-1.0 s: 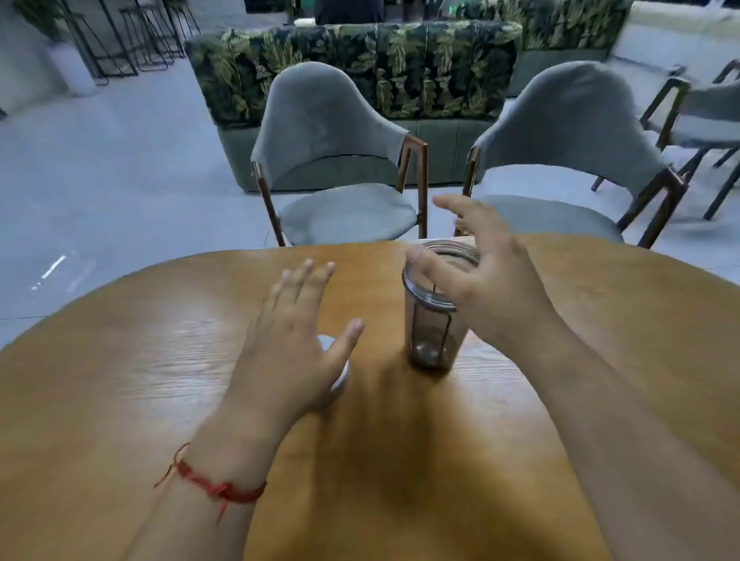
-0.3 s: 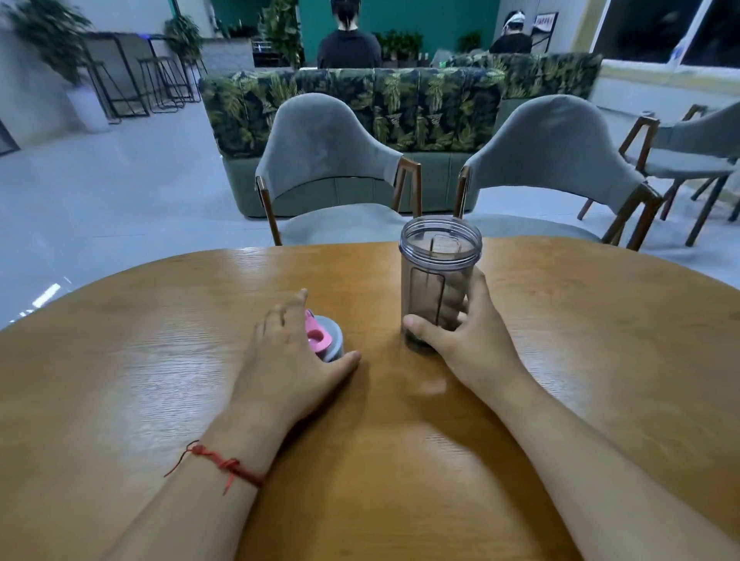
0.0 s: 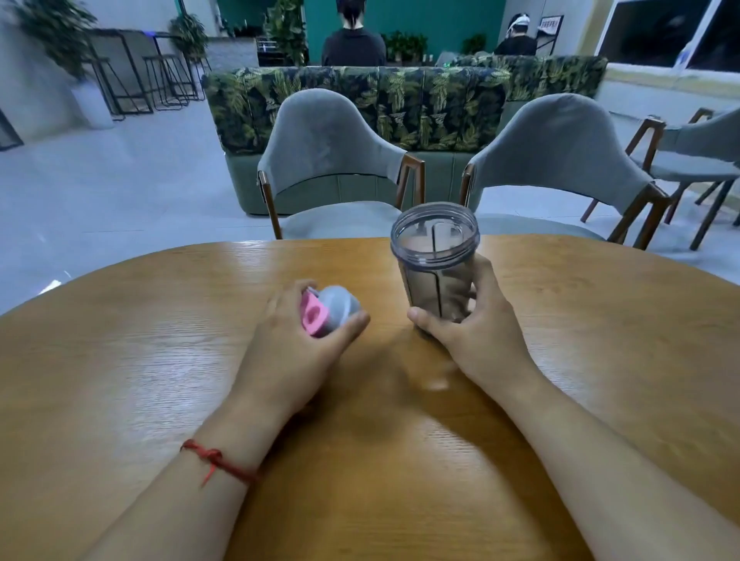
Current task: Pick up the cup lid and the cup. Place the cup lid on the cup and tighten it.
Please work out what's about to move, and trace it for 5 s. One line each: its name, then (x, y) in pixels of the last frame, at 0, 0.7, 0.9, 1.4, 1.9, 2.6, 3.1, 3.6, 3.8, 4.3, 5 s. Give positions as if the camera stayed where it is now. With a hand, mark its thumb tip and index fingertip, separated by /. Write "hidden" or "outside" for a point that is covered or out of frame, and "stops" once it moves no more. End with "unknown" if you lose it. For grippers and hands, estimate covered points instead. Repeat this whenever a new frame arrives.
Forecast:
translucent gray shaker cup: (438, 270) (382, 305) (381, 307) (378, 309) (378, 350) (371, 315) (354, 310) (358, 313) (350, 316) (362, 312) (346, 314)
gray lid with pink flip cap: (327, 311) (300, 288) (306, 293) (300, 296) (297, 291) (277, 280) (264, 294) (263, 282) (263, 295) (269, 289) (264, 303)
left hand: (365, 319)/(324, 287) (320, 284)/(320, 267) (326, 289)/(328, 274) (326, 279)/(321, 280) (310, 300)/(322, 277) (304, 283)/(310, 265) (283, 269)/(296, 270) (294, 272)/(302, 268) (288, 267)/(293, 272) (296, 270)/(301, 271) (285, 263)/(294, 268)
right hand: (411, 314)/(447, 255) (396, 342)/(410, 269) (393, 346)/(405, 271) (389, 345)/(402, 270) (390, 339)/(369, 336) (417, 289)/(384, 336) (378, 353)/(398, 280) (400, 289)/(382, 310) (376, 369)/(379, 284) (390, 308)/(392, 302) (375, 360)/(387, 283)

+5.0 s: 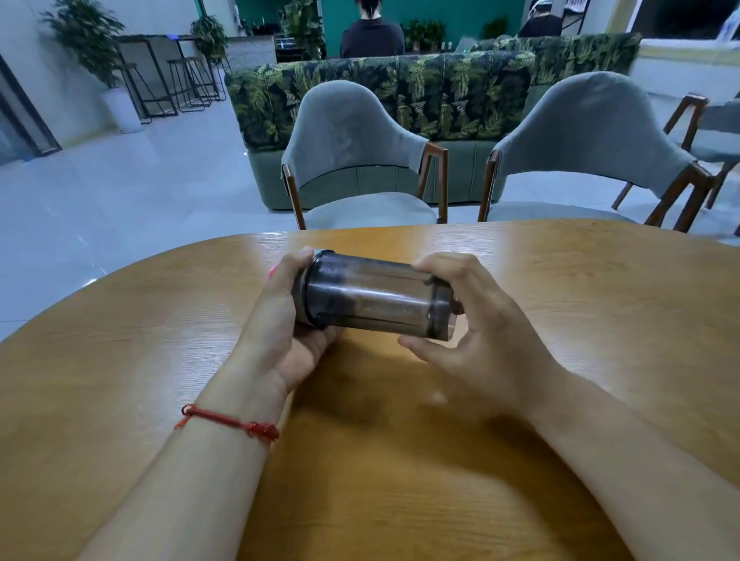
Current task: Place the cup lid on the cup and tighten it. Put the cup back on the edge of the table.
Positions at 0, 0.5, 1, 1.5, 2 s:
translucent gray shaker cup: (379, 296) (390, 291) (397, 260) (307, 271) (191, 254)
gray lid with pink flip cap: (299, 286) (304, 273) (327, 201) (291, 206) (175, 201)
left hand: (318, 248)/(325, 254) (319, 246)/(336, 256) (366, 259)/(363, 246) (332, 284)/(302, 249) (169, 261)/(166, 235)
right hand: (407, 342)/(419, 266) (408, 310)/(429, 284) (452, 254)/(403, 281) (328, 301)/(328, 237) (205, 284)/(208, 233)

